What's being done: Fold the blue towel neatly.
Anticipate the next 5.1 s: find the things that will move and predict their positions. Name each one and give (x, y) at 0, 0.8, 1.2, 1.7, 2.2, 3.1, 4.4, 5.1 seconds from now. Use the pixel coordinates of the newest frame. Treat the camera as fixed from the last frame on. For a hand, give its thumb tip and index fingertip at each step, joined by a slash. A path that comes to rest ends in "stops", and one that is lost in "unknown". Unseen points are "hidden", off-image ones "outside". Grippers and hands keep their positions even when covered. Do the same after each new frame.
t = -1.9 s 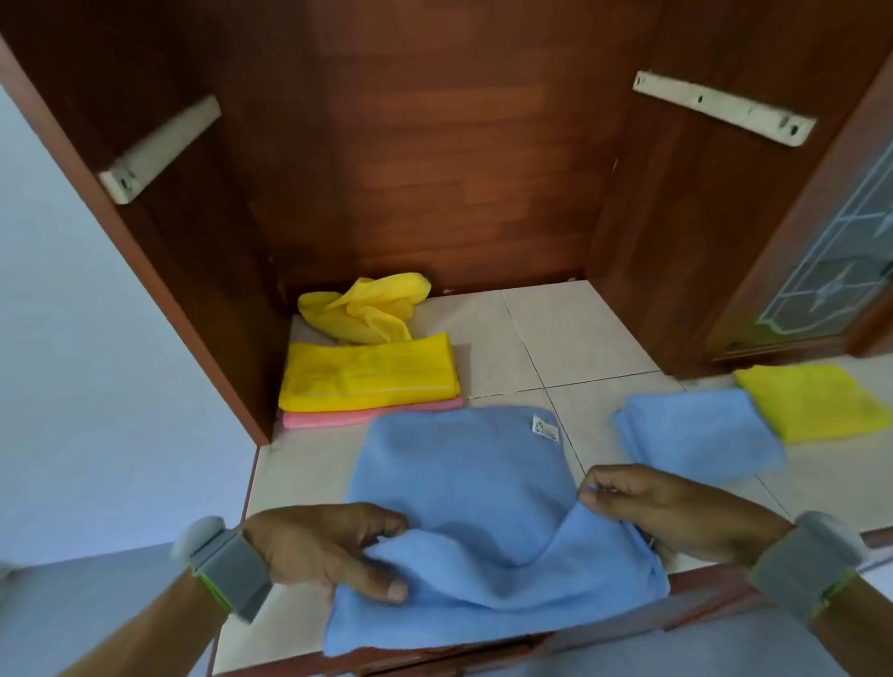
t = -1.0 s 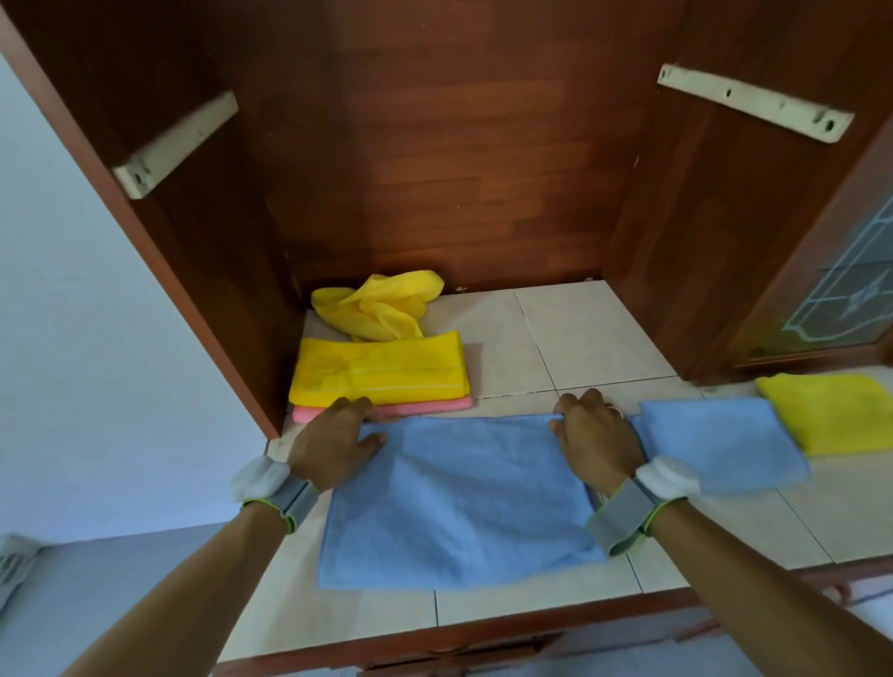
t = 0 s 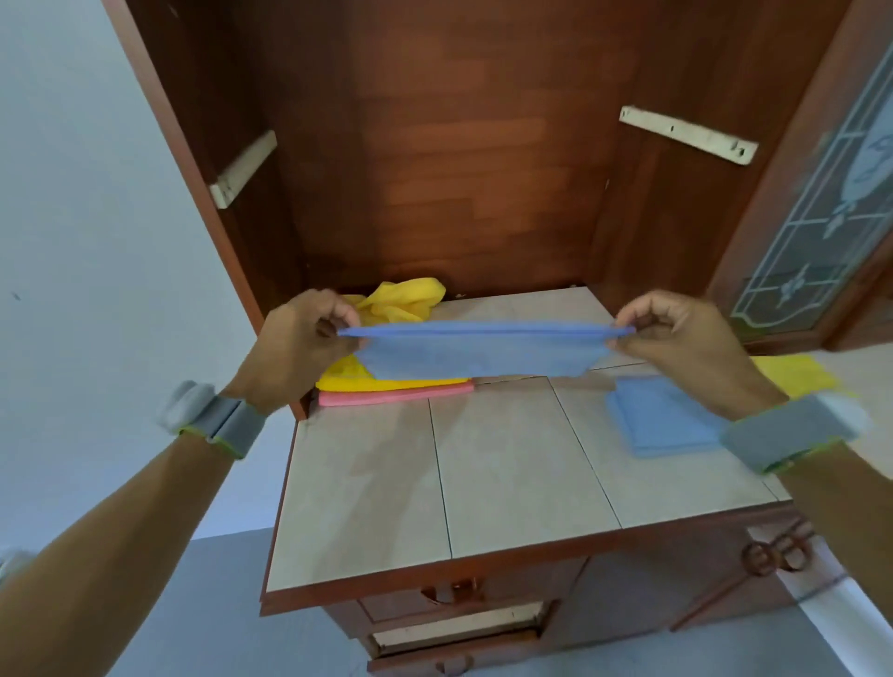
blue towel: (483, 349) (443, 458) (443, 458) (487, 496) (450, 478) (466, 469) (427, 483) (493, 424)
left hand: (363, 341)/(357, 333) (535, 537)/(521, 474) (503, 502)/(513, 488) (444, 496)/(469, 482) (390, 451)/(376, 489) (490, 481)/(449, 437) (388, 453)/(364, 474) (455, 395)/(438, 394)
right hand: (610, 348)/(615, 333) (541, 535)/(535, 528) (580, 478)/(557, 466) (589, 490)/(587, 499) (484, 408)/(485, 390) (496, 440)/(521, 446) (455, 434)/(475, 436) (522, 382)/(540, 383)

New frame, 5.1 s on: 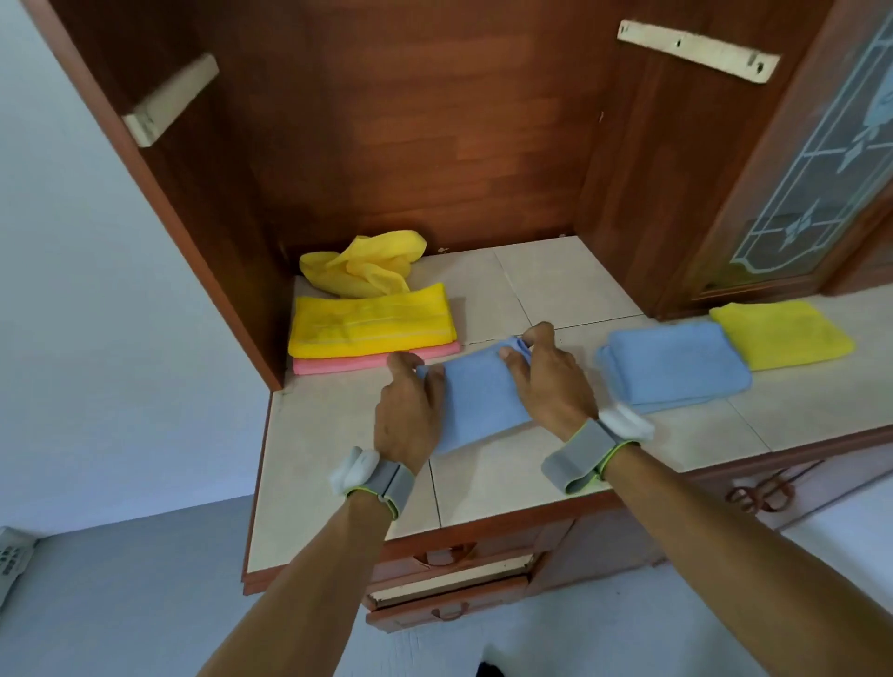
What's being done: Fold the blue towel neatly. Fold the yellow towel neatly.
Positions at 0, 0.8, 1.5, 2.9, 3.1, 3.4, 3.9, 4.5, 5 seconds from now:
blue towel: (477, 395) (658, 356) (676, 353) stops
yellow towel: (363, 264) (363, 264) (357, 258) (494, 403) (499, 398) (461, 414) (438, 307) (440, 278) (461, 234)
left hand: (435, 365)/(417, 365) (630, 326)/(603, 326) (408, 284)/(392, 291) (387, 386)/(379, 403) (411, 400)/(398, 402) (399, 331)/(405, 336) (326, 240)/(328, 243) (320, 215)/(305, 231) (295, 187)/(299, 211)
right hand: (508, 347)/(527, 347) (689, 331)/(711, 308) (470, 337)/(465, 317) (507, 347)/(505, 336) (538, 319)/(537, 316) (511, 310)/(518, 251) (516, 248)/(509, 230) (558, 118)/(542, 111) (611, 141)/(596, 160)

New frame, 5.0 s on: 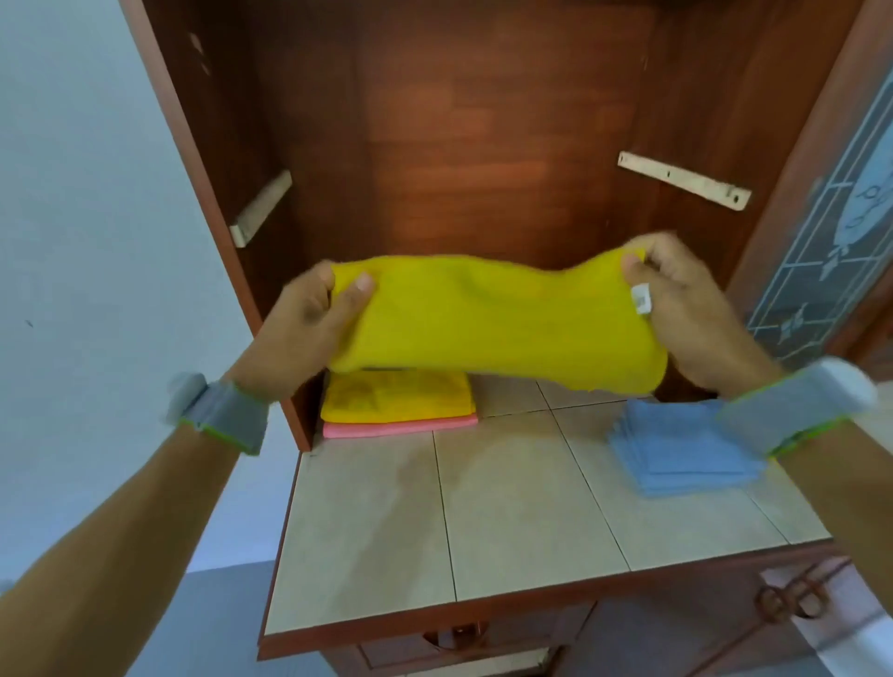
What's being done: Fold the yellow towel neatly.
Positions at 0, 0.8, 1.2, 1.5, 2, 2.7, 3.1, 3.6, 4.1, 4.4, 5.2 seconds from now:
yellow towel: (495, 318) (494, 504) (484, 512) (488, 507) (496, 349) (446, 481) (450, 484) (469, 517) (447, 520) (462, 502) (433, 501)
left hand: (369, 279)/(365, 294) (409, 429)/(395, 441) (407, 446)/(398, 435) (405, 442)/(400, 435) (375, 366)/(376, 353) (535, 572)/(525, 506) (507, 516)/(507, 531) (396, 492)/(413, 499) (387, 500)/(360, 500) (472, 502)/(435, 474) (452, 548)/(466, 527)
right hand: (620, 254)/(607, 268) (593, 432)/(594, 442) (569, 457)/(580, 454) (570, 435)/(577, 438) (625, 371)/(617, 357) (539, 525)/(525, 519) (576, 534)/(555, 512) (516, 450)/(517, 456) (477, 455)/(504, 448) (491, 447)/(518, 448) (508, 550)/(491, 512)

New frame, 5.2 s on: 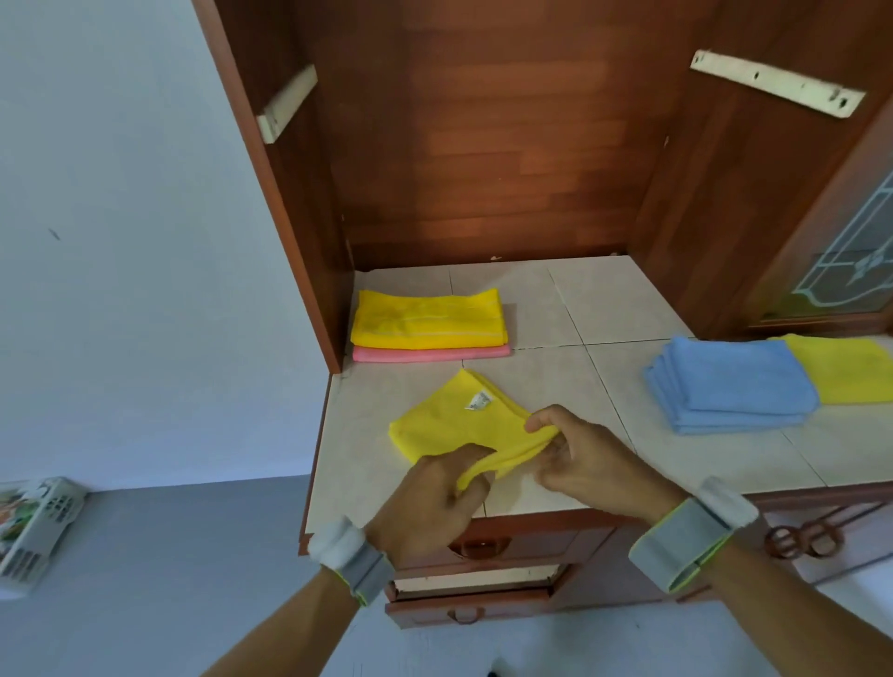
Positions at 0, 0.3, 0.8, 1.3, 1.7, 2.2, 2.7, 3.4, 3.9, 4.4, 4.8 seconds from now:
yellow towel: (467, 426) (461, 438) (460, 442) (471, 441) (701, 367) (870, 352) (838, 370) (714, 279) (516, 403) stops
yellow towel: (843, 368) (843, 368) (843, 368) (843, 368) (843, 368) (843, 368) (840, 404) (710, 330) (516, 443) (519, 456) (519, 456)
left hand: (486, 470)/(500, 452) (426, 422)/(425, 440) (428, 411)/(400, 415) (452, 411)/(426, 408) (683, 331)/(661, 330) (821, 325)/(798, 309) (832, 359)/(782, 323) (675, 225)/(641, 232) (486, 360)/(458, 352) (576, 558)/(551, 569) (513, 573)/(504, 539)
right hand: (541, 475)/(526, 439) (500, 423)/(513, 426) (498, 405)/(516, 400) (503, 416)/(526, 415) (752, 338)/(758, 322) outside (856, 347)/(884, 377) (765, 247)/(772, 238) (548, 378)/(564, 369) (583, 469)/(589, 440) (572, 470)/(593, 436)

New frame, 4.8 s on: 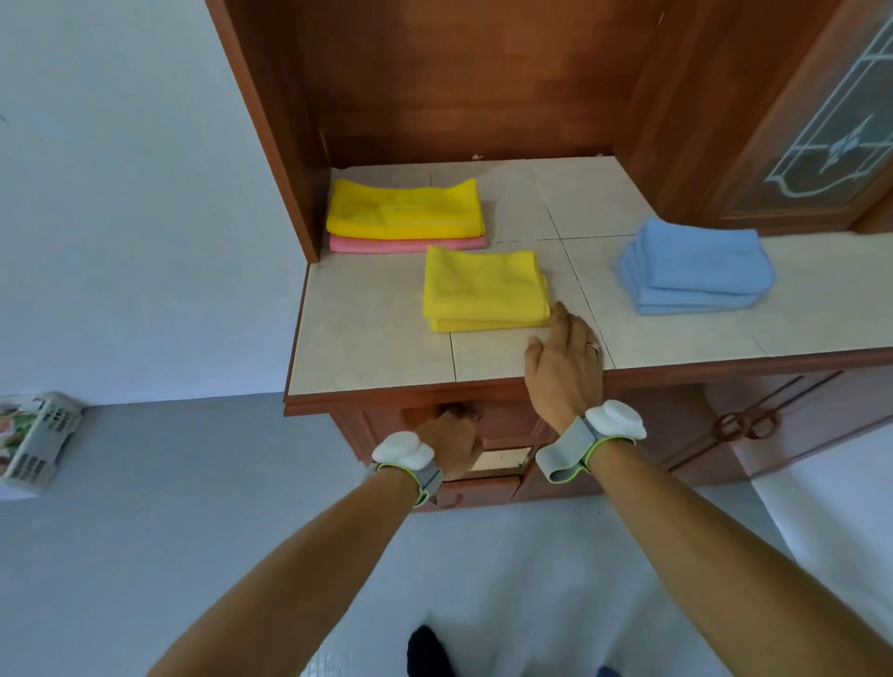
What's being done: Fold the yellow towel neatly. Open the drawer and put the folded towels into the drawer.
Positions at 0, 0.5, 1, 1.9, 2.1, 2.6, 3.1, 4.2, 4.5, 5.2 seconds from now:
yellow towel: (484, 286) (484, 286) (484, 286) (484, 286) (486, 285) (495, 282) (500, 301) (415, 473) (403, 492) (406, 496)
yellow towel: (486, 325) (486, 325) (486, 325) hidden hidden (500, 322) (506, 345) (428, 527) (412, 544) hidden
wooden drawer: (444, 417) (449, 440) (471, 553) (469, 567) stops
left hand: (481, 436)/(475, 413) (479, 453)/(469, 448) (502, 567)/(482, 592) (475, 287)/(465, 280) (450, 282)/(415, 297) (466, 282)/(426, 292) (484, 315)/(472, 330) (434, 359)/(415, 329) stops
right hand: (538, 342)/(560, 314) (533, 342)/(559, 314) (534, 338)/(560, 308) (533, 307)/(565, 290) (517, 298)/(539, 302) (536, 291)/(551, 298) (519, 287)/(496, 335) (408, 463)/(423, 465) (380, 468)/(416, 486) (405, 471)/(439, 441)

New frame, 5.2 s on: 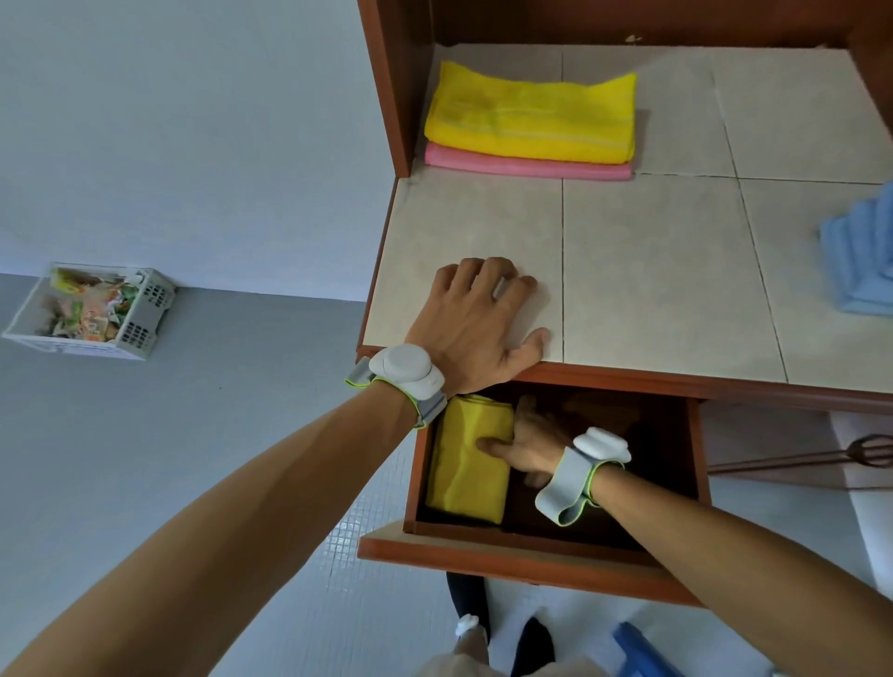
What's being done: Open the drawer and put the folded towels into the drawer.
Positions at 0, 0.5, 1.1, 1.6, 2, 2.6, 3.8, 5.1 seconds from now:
blue towel: (879, 237) (879, 237) outside outside (717, 290) (644, 457) (552, 463) (553, 452)
yellow towel: (470, 459) (481, 484) stops
stack of folded blue towels: (851, 279) (851, 279) (851, 279) (832, 250) (742, 371) (661, 542) (546, 517) hidden
left hand: (542, 329)/(521, 283) (553, 330)/(527, 287) (843, 284)/(815, 308) outside/(872, 290) (798, 228)/(778, 249) (636, 394)/(645, 410) (555, 473)/(537, 379) (548, 246)/(522, 187)
right hand: (475, 437)/(514, 406) (510, 459)/(529, 442) outside outside/(890, 208) (762, 300)/(760, 229) (654, 426)/(629, 431) (555, 412)/(554, 414) (607, 193)/(587, 133)

